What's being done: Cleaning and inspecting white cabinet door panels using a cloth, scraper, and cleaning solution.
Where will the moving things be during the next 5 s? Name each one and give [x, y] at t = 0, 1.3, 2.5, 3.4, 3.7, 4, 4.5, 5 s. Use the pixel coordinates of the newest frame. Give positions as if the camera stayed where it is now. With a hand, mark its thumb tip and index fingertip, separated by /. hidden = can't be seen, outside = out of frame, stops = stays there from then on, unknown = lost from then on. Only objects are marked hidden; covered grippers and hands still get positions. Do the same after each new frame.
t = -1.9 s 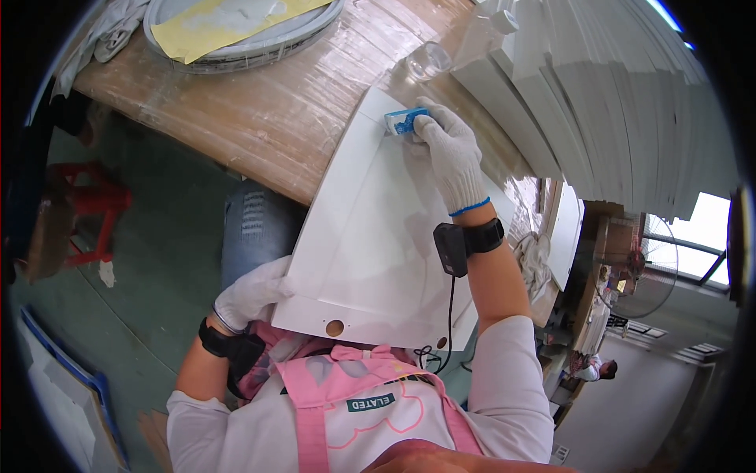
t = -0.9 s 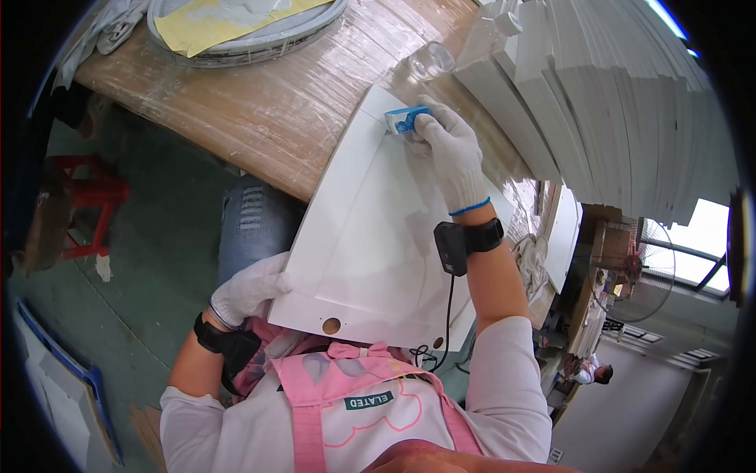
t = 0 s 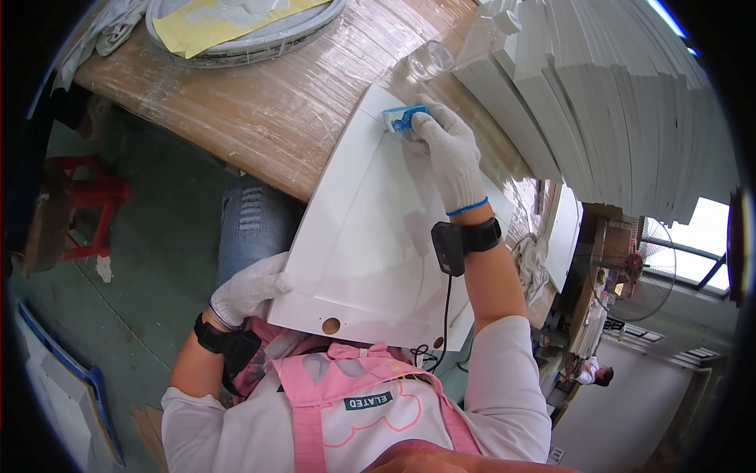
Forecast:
small blue scraper: [404, 118] [409, 114] [409, 117] [486, 233] [513, 304] [488, 317] [485, 320] [462, 329]
right hand: [418, 116]/[416, 101] [420, 113]/[418, 100] [421, 115]/[421, 102] [506, 238]/[486, 219] [523, 309]/[515, 294] [500, 322]/[490, 305] [490, 330]/[497, 310] [458, 342]/[468, 327]

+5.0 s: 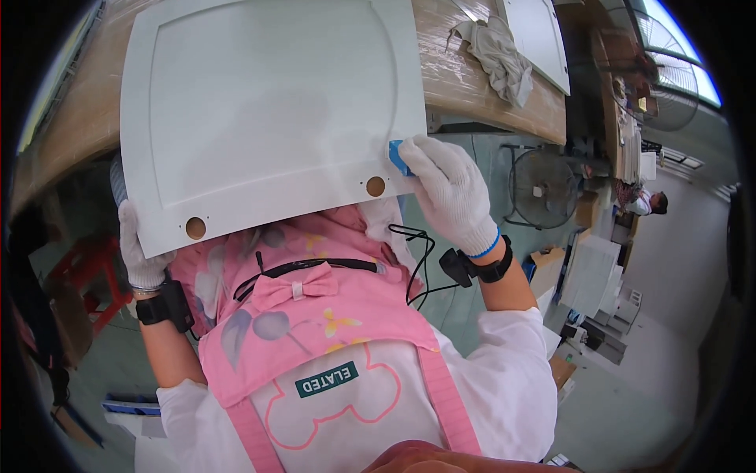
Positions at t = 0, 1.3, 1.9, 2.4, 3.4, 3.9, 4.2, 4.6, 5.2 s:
small blue scraper: [400, 156] [432, 142] [434, 138] [438, 121] [399, 156] [397, 149] [398, 145] [398, 150] [400, 155]
right hand: [412, 179]/[403, 149] [450, 141]/[438, 117] [453, 137]/[437, 112] [453, 129]/[448, 98] [419, 177]/[398, 143] [413, 172]/[397, 139] [417, 171]/[394, 137] stops

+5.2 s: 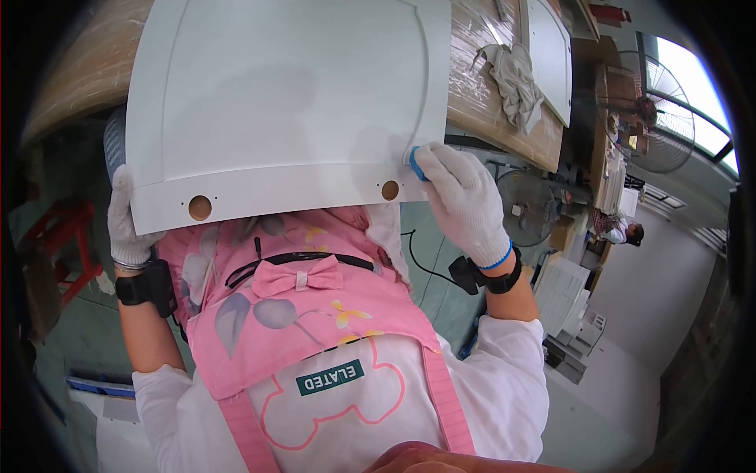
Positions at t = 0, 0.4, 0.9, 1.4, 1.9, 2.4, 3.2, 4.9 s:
small blue scraper: [418, 163] [413, 164] [412, 151] [431, 108] [432, 101] [434, 96] [433, 98] [431, 90]
right hand: [431, 185]/[419, 150] [428, 187]/[414, 153] [427, 173]/[415, 139] [445, 124]/[436, 92] [446, 116]/[435, 87] [446, 113]/[436, 83] [445, 114]/[434, 83] [446, 107]/[433, 75]

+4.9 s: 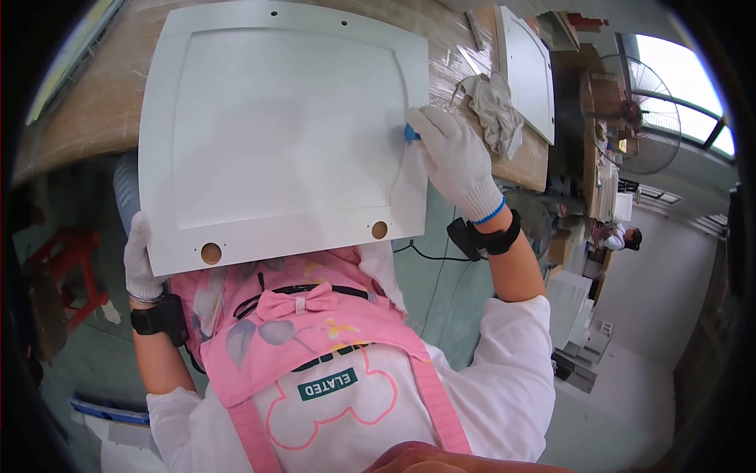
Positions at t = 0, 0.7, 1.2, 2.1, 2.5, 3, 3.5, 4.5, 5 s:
white cabinet door panel: [289, 132] [288, 133] [291, 122] [247, 147] [250, 145] [240, 129] [233, 124] [274, 118] [287, 126]
small blue scraper: [411, 132] [400, 63] [455, 86] [93, 39] hidden hidden hidden hidden hidden
left hand: [137, 216]/[166, 200] [141, 225]/[164, 207] [142, 206]/[175, 189] [154, 224]/[192, 185] [162, 218]/[203, 182] [160, 228]/[205, 188] [163, 227]/[204, 191] [146, 218]/[183, 190] [122, 221]/[162, 195]
right hand: [426, 147]/[412, 118] [415, 74]/[397, 54] [479, 86]/[448, 60] [118, 11]/[120, 29] unknown

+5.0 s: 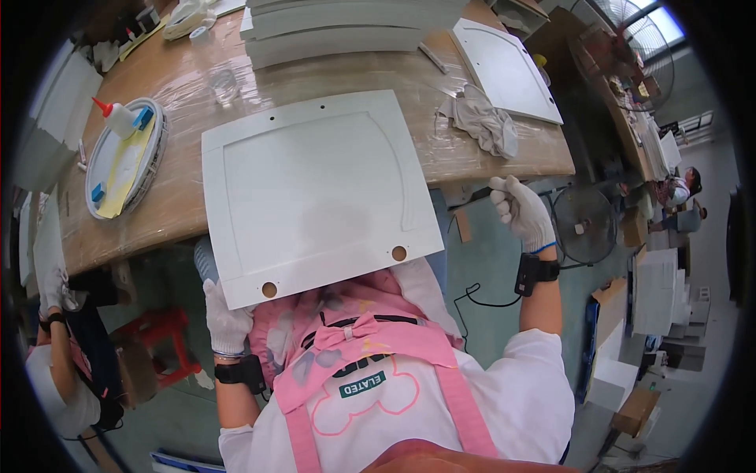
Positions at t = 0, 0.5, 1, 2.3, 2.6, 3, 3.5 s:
white cabinet door panel: [317, 195] [314, 192] [333, 210] [602, 153] [572, 102] [515, 66] [497, 60]
left hand: [204, 281]/[234, 262] [197, 255]/[220, 243] [222, 235]/[250, 223] [534, 191]/[530, 179] [403, 170]/[406, 162] [258, 176]/[272, 168] [239, 178]/[256, 167]
right hand: [510, 175]/[492, 181] [455, 218]/[442, 222] [412, 271]/[398, 266] [593, 210]/[588, 192] [583, 142]/[576, 128] [528, 92]/[523, 86] [537, 62]/[532, 62]

